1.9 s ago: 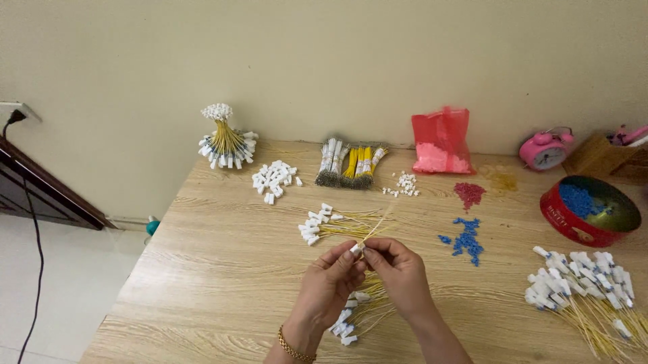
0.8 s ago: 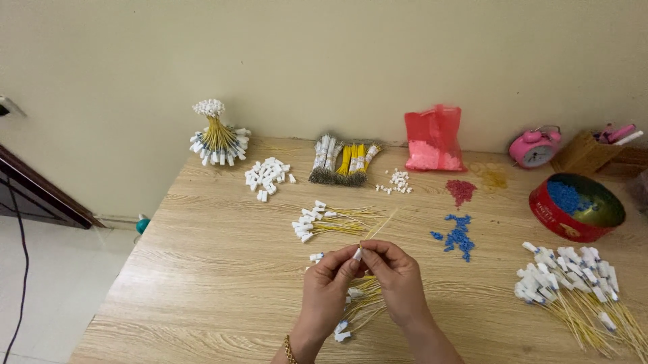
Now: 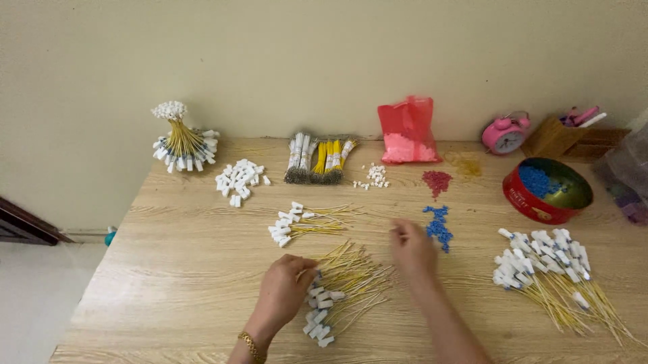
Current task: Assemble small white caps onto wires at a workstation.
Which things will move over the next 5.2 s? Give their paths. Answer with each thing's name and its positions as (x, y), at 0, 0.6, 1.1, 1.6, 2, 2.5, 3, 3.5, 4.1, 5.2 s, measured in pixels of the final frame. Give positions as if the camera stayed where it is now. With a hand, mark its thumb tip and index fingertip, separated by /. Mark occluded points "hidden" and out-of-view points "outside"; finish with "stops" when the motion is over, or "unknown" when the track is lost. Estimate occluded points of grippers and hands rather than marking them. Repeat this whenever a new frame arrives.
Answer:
yellow wire pair with white connector: hidden hidden hidden (324, 210) (344, 227) (343, 228) (345, 236) (343, 234) (337, 233) hidden
small blue plastic clip: hidden hidden hidden (340, 240) (336, 253) (333, 258) (329, 256) (328, 257) (331, 254) hidden
left hand: (313, 268)/(313, 262) (302, 215)/(304, 209) (299, 207)/(300, 204) (313, 238)/(319, 228) (317, 257)/(328, 246) (325, 262)/(336, 252) (321, 260)/(329, 252) (322, 258)/(330, 252) (327, 259)/(334, 246) (302, 215)/(306, 212)
right hand: (391, 232)/(393, 223) (409, 215)/(415, 214) (382, 227)/(378, 224) (344, 243)/(340, 237) (345, 253)/(340, 247) (338, 257)/(335, 255) (332, 264)/(331, 253) (332, 263)/(326, 256) (338, 260)/(330, 249) (422, 246)/(425, 243)

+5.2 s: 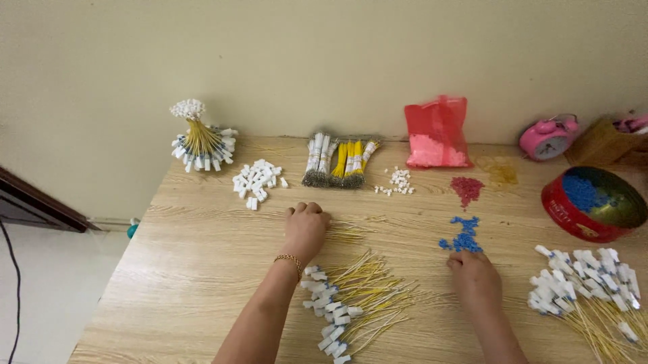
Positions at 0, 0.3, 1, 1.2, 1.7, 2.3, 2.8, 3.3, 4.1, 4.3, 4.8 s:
yellow wire pair with white connector: hidden hidden hidden (322, 213) (370, 239) (366, 253) (373, 253) hidden hidden hidden hidden
yellow wire pair with white connector: hidden hidden hidden hidden hidden hidden hidden hidden (336, 225) (343, 201) (352, 239)
small blue plastic clip: hidden hidden hidden hidden hidden hidden hidden hidden (410, 244) (395, 247) (362, 270)
left hand: (323, 223)/(327, 220) (321, 220)/(328, 214) (319, 219)/(315, 218) (321, 215)/(317, 212) (353, 275)/(358, 263) (357, 289)/(361, 272) (354, 286)/(358, 271) (318, 262)/(316, 250) (329, 221)/(329, 221) (329, 216)/(327, 207) (347, 273)/(351, 264)
right hand: (452, 261)/(455, 258) (430, 255)/(436, 252) (392, 260)/(387, 254) (390, 254)/(384, 249) (367, 268)/(360, 261) (365, 284)/(357, 269) (367, 284)/(358, 272) (449, 248)/(455, 246) (419, 245)/(408, 239) (403, 250)/(395, 244) (371, 274)/(363, 265)

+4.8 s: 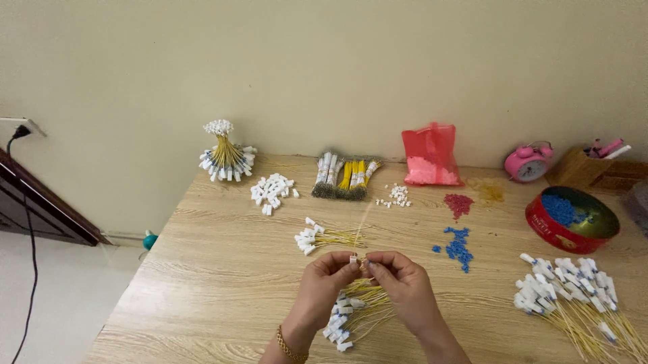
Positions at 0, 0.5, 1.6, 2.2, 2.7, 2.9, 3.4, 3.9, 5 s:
yellow wire pair with white connector: hidden hidden hidden hidden hidden hidden (339, 236) (353, 249) (367, 247)
small blue plastic clip: hidden hidden hidden hidden hidden hidden (396, 251) (368, 261) (360, 269)
left hand: (354, 265)/(357, 259) (361, 275)/(365, 265) (360, 271)/(365, 265) (332, 262)/(333, 252) (320, 234)/(323, 228) (319, 231)/(324, 228) (330, 228)/(328, 227) (338, 237)/(340, 241) (358, 281)/(354, 265)
right hand: (375, 266)/(368, 260) (370, 269)/(363, 262) (367, 274)/(361, 261) (442, 255)/(449, 257) (442, 255)/(448, 258) (436, 253)/(436, 254) (403, 254)/(397, 249) (375, 264)/(368, 258) (366, 274)/(362, 265)

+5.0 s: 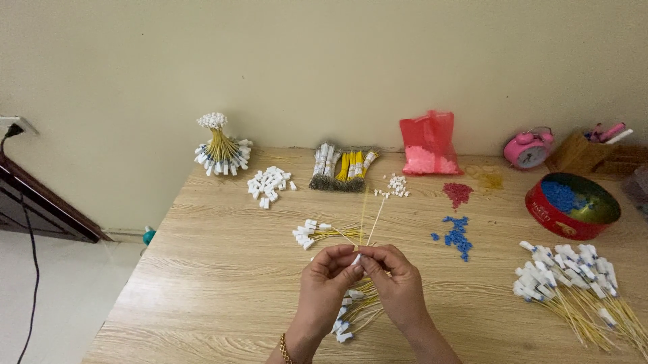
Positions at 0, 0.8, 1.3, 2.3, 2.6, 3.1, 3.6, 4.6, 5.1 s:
yellow wire pair with white connector: hidden hidden hidden (353, 232) (372, 233) (366, 234) (369, 237) hidden hidden
small blue plastic clip: hidden hidden hidden (387, 248) (364, 256) (363, 259) (361, 260) hidden hidden
left hand: (357, 267)/(353, 251) (338, 269)/(339, 263) (325, 232)/(326, 224) (338, 244)/(343, 236) (356, 265)/(360, 250) (362, 272)/(364, 257) (359, 266)/(362, 255) (325, 224)/(324, 220) (354, 240)/(359, 235)
right hand: (365, 260)/(361, 252) (436, 239)/(440, 239) (432, 239)/(441, 242) (394, 251)/(389, 246) (369, 258)/(367, 252) (369, 261)/(364, 255) (366, 266)/(360, 254) (436, 230)/(441, 230) (373, 237)/(369, 232)

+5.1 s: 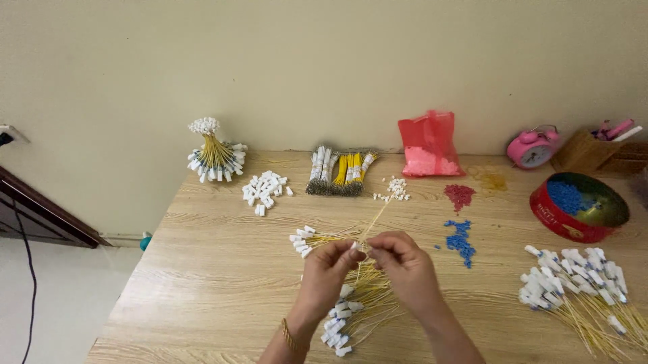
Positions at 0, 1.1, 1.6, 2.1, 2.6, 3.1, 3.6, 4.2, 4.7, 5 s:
yellow wire pair with white connector: (370, 227) (359, 263) hidden hidden hidden hidden hidden hidden hidden hidden
yellow wire pair with white connector: hidden hidden hidden (330, 233) (358, 228) (368, 237) (363, 239) (376, 245) (355, 272) hidden
small blue plastic clip: (369, 248) (353, 271) hidden hidden hidden hidden hidden hidden hidden hidden
small blue plastic clip: hidden hidden hidden hidden (363, 249) (359, 263) (356, 266) (366, 267) hidden hidden
left hand: (355, 252)/(361, 247) (352, 278)/(352, 274) (311, 232)/(313, 219) (319, 235)/(319, 227) (331, 243)/(343, 245) (355, 279)/(360, 266) (355, 275)/(358, 263) (360, 272)/(365, 262) (343, 287)/(339, 276) (304, 261)/(304, 253)
right hand: (376, 250)/(371, 244) (380, 267)/(373, 256) (438, 249)/(445, 249) (424, 249)/(420, 245) (369, 255)/(364, 248) (366, 266)/(360, 259) (359, 274)/(353, 261) (371, 273)/(365, 261) (441, 256)/(447, 252) (442, 249)/(452, 255)

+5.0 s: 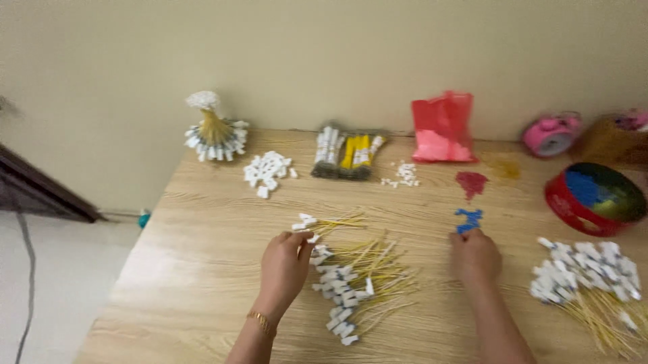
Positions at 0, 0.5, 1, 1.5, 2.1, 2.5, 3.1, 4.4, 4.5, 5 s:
yellow wire pair with white connector: hidden hidden (347, 204) (379, 224) (377, 224) (368, 224) (380, 230) hidden hidden hidden
left hand: (310, 243)/(310, 235) (310, 221)/(313, 214) (323, 217)/(330, 213) (343, 248)/(357, 248) (352, 260)/(362, 252) (348, 258)/(357, 252) (363, 268)/(367, 257) (314, 236)/(315, 227) (311, 221)/(313, 212) (313, 213)/(315, 210)
right hand: (451, 234)/(461, 241) (440, 237)/(443, 239) (408, 230)/(407, 227) (368, 254)/(368, 246) (371, 257)/(366, 246) (380, 257)/(376, 249) (378, 256)/(376, 250) (385, 262)/(379, 252) (414, 250)/(411, 242) (478, 260)/(484, 261)

